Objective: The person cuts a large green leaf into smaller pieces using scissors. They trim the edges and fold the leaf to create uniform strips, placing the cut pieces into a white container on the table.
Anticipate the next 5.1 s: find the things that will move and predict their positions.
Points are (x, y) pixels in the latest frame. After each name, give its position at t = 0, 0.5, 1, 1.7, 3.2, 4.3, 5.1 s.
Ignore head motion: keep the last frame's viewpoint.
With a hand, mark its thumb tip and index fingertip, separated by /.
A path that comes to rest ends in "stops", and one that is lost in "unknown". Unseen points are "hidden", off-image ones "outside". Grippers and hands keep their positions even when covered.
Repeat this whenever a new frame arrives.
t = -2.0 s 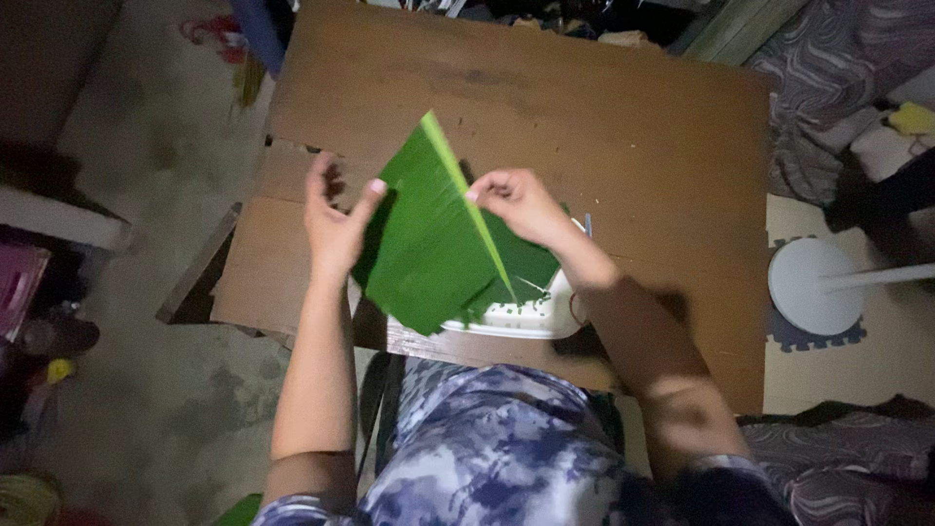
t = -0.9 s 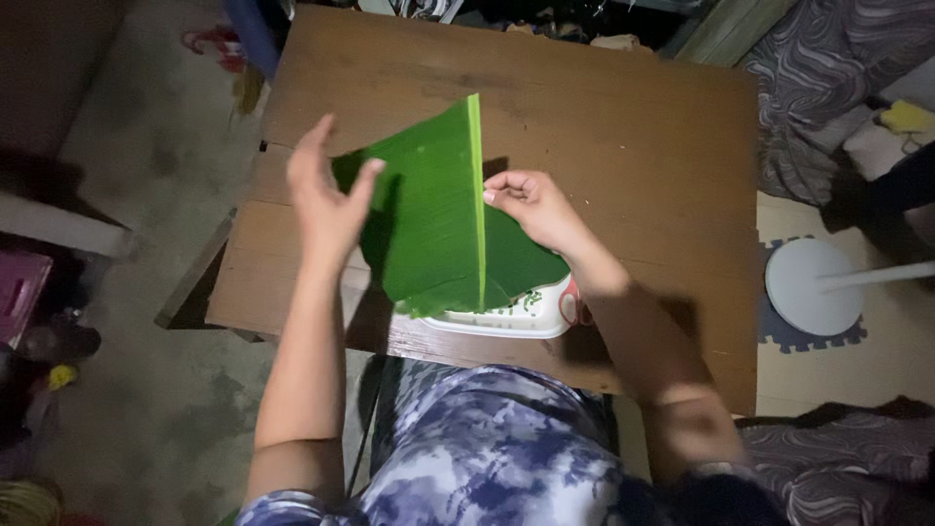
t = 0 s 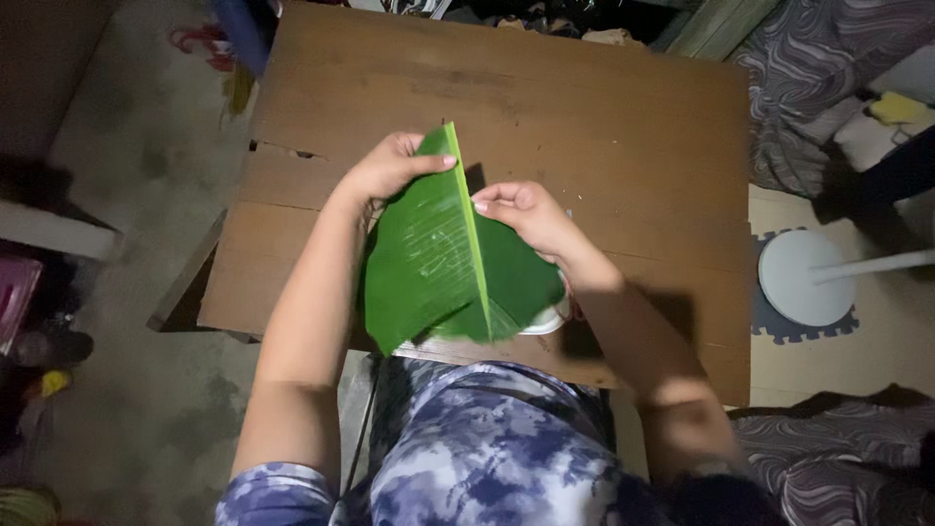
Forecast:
large banana leaf: (446, 248) (461, 261) (462, 238) (449, 236) (428, 195) (419, 191) (443, 205)
orange-handled scissors: hidden hidden hidden hidden (569, 269) (530, 311) (515, 292)
left hand: (451, 164)/(445, 165) (433, 165)/(422, 149) (444, 309)/(450, 298) (468, 264)/(474, 238) (456, 235)/(456, 212) (459, 228)/(452, 206) (486, 245)/(479, 224)
right hand: (481, 206)/(471, 209) (507, 235)/(499, 212) (515, 222)/(508, 195) (552, 191)/(520, 182) (560, 297)/(569, 287) (550, 345)/(535, 332) (514, 304)/(499, 282)

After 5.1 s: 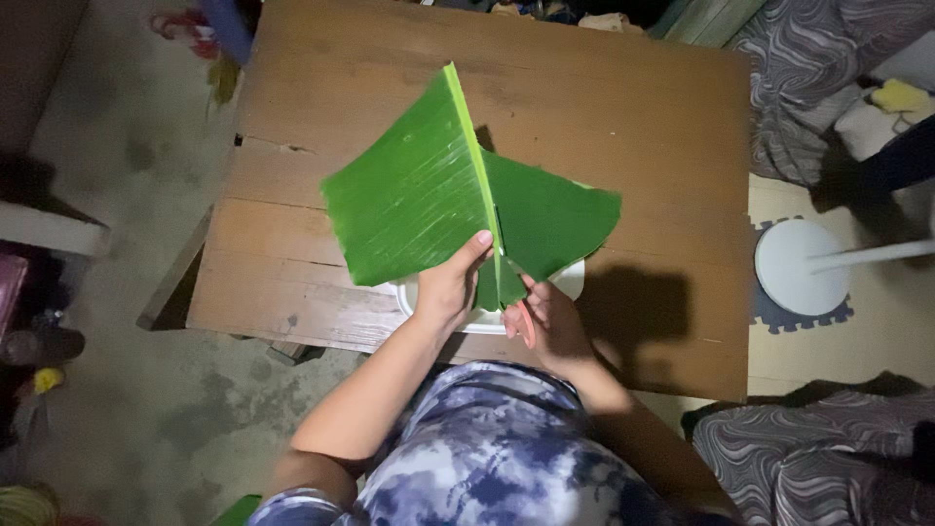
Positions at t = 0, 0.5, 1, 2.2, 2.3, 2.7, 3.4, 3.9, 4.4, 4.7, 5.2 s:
large banana leaf: (438, 197) (435, 192) (432, 190) (435, 190) (438, 189) (437, 192) (434, 205) (431, 215) stops
orange-handled scissors: (513, 285) (513, 280) (509, 273) (516, 266) (517, 262) (516, 259) (515, 257) (517, 256) (520, 250) stops
left hand: (482, 237)/(475, 216) (483, 240)/(480, 219) (482, 239)/(480, 221) (494, 253)/(492, 236) (495, 256)/(492, 239) (496, 259)/(491, 238) (495, 270)/(493, 248) (496, 278)/(494, 266) stops
right hand: (511, 297)/(496, 274) (508, 306)/(504, 268) (508, 305)/(503, 273) (513, 298)/(513, 281) (515, 293)/(515, 279) (517, 289)/(519, 268) (510, 287)/(512, 261) (512, 281)/(513, 276) (515, 290)/(526, 258) (518, 276)/(510, 262) (510, 270)/(503, 260)

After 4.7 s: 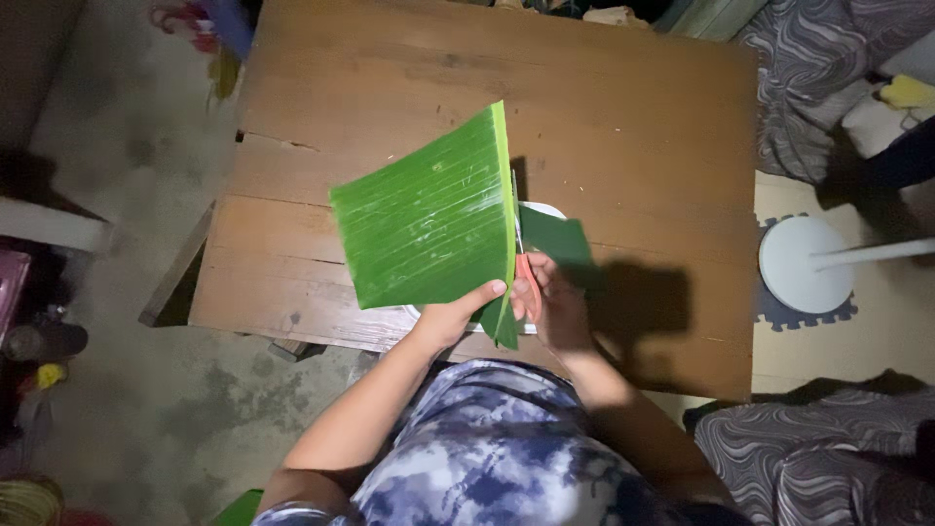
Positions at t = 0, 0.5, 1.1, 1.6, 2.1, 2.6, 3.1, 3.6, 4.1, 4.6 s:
large banana leaf: (432, 222) (432, 225) (436, 227) (372, 177) (339, 163) (353, 191) (359, 203) stops
orange-handled scissors: (523, 251) (521, 250) (523, 249) (587, 216) (532, 216) (543, 218) (543, 228) (569, 239) (571, 251) (572, 251)
small triangular leaf piece: hidden hidden hidden (508, 266) (508, 266) (508, 266) (505, 269) (510, 272) (510, 269) (493, 228)
left hand: (498, 288)/(500, 277) (496, 285)/(493, 275) (497, 290)/(495, 275) (441, 249)/(427, 223) (380, 229)/(367, 206) (377, 245)/(345, 228) (478, 275)/(460, 232) (473, 277)/(468, 264) (475, 267)/(474, 257) (462, 231)/(457, 214)
right hand: (520, 280)/(512, 265) (512, 274)/(505, 264) (515, 270)/(509, 261) (566, 247)/(581, 225) (532, 237)/(546, 211) (552, 243)/(559, 216) (559, 254)/(560, 227) (568, 271)/(575, 252) (567, 279)/(577, 276) (567, 280)/(580, 284)

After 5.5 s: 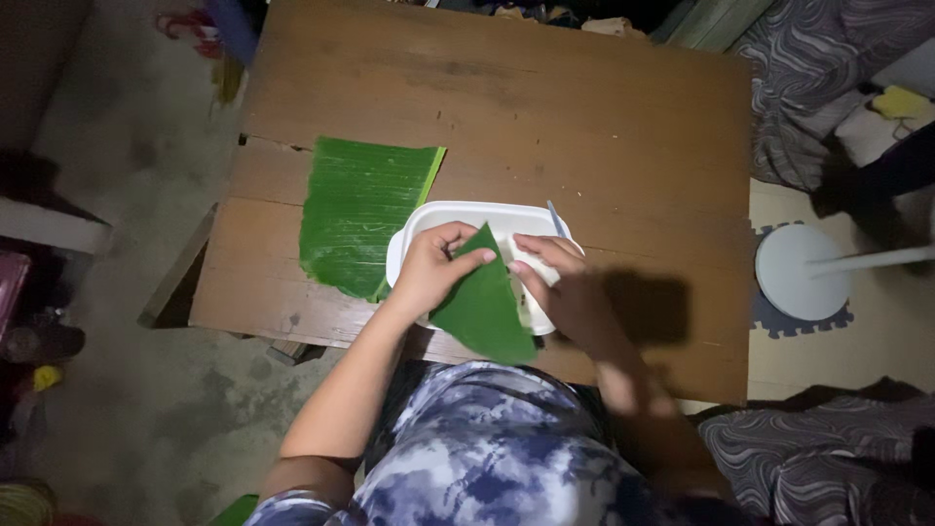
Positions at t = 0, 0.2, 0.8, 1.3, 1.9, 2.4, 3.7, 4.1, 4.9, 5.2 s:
small triangular leaf piece: (484, 302) (480, 307) (485, 281) (484, 278) (485, 272) (471, 257) (483, 256) (494, 279) (509, 311) (507, 308)
left hand: (488, 255)/(487, 248) (496, 271)/(489, 263) (460, 261)/(462, 253) (453, 260)/(453, 252) (448, 253)/(452, 247) (448, 244)/(449, 221) (490, 275)/(462, 203) (473, 253)/(474, 246) (482, 264)/(483, 257) (484, 266)/(480, 261)
right hand: (513, 267)/(517, 239) (507, 262)/(505, 236) (537, 232)/(534, 231) (542, 233)/(541, 231) (542, 228)/(543, 219) (530, 237)/(525, 232) (532, 246)/(528, 240) (541, 233)/(539, 225) (498, 266)/(500, 258) (492, 266)/(497, 259)

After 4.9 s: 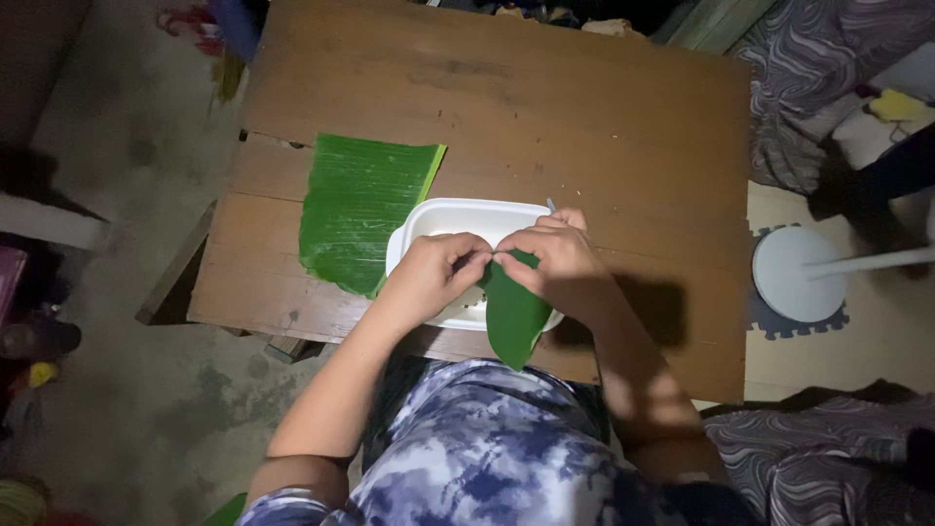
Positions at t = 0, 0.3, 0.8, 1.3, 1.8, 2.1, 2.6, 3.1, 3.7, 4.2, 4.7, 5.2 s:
small triangular leaf piece: (516, 307) (515, 303) (510, 283) (525, 317) (511, 298) (517, 301) (517, 300) (512, 304) (513, 308) (519, 307) (517, 310) (506, 303)
bunch of thin leaf strips: hidden hidden (482, 250) (426, 215) hidden hidden hidden (463, 243) hidden hidden hidden (474, 258)
left hand: (485, 262)/(486, 255) (487, 264)/(483, 258) (474, 241)/(472, 238) (411, 196)/(413, 198) (481, 257)/(479, 252) (484, 261)/(482, 254) (483, 259)/(484, 257) (447, 226)/(456, 228) (489, 266)/(486, 262) (486, 271)/(484, 266) (487, 280)/(486, 272) (465, 247)/(468, 243)
right hand: (501, 264)/(503, 256) (495, 264)/(500, 257) (495, 264)/(507, 254) (524, 282)/(528, 278) (497, 266)/(496, 257) (496, 266)/(500, 256) (496, 269)/(500, 258) (512, 287)/(514, 280) (506, 279)/(504, 268) (502, 278)/(506, 267) (503, 284)/(505, 270) (508, 295)/(511, 285)

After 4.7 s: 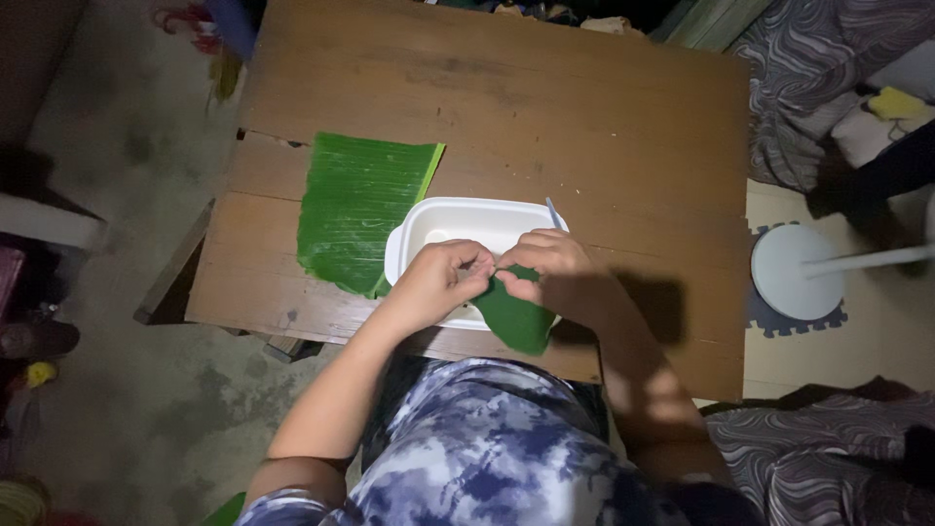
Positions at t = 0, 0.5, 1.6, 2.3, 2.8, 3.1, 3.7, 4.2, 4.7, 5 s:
small triangular leaf piece: (517, 310) (506, 303) (512, 302) (508, 299) (504, 292) (528, 302) (529, 292) (526, 295) (520, 295) (523, 306)
bunch of thin leaf strips: hidden (474, 258) hidden hidden (472, 241) (442, 195) (491, 161) (493, 170) stops
left hand: (487, 279)/(486, 272) (465, 247)/(468, 243) (487, 265)/(488, 260) (489, 259)/(488, 255) (453, 221)/(461, 220) (424, 168)/(427, 172) (487, 138)/(482, 142) (528, 261)/(530, 258) (518, 254)/(522, 256) (512, 255)/(519, 251)
right hand: (503, 284)/(505, 269) (508, 295)/(511, 284) (504, 269)/(506, 261) (502, 273)/(506, 260) (519, 291)/(522, 280) (548, 281)/(552, 274) (552, 270)/(551, 261) (541, 262)/(544, 253) (536, 253)/(541, 247) (533, 259)/(536, 256)

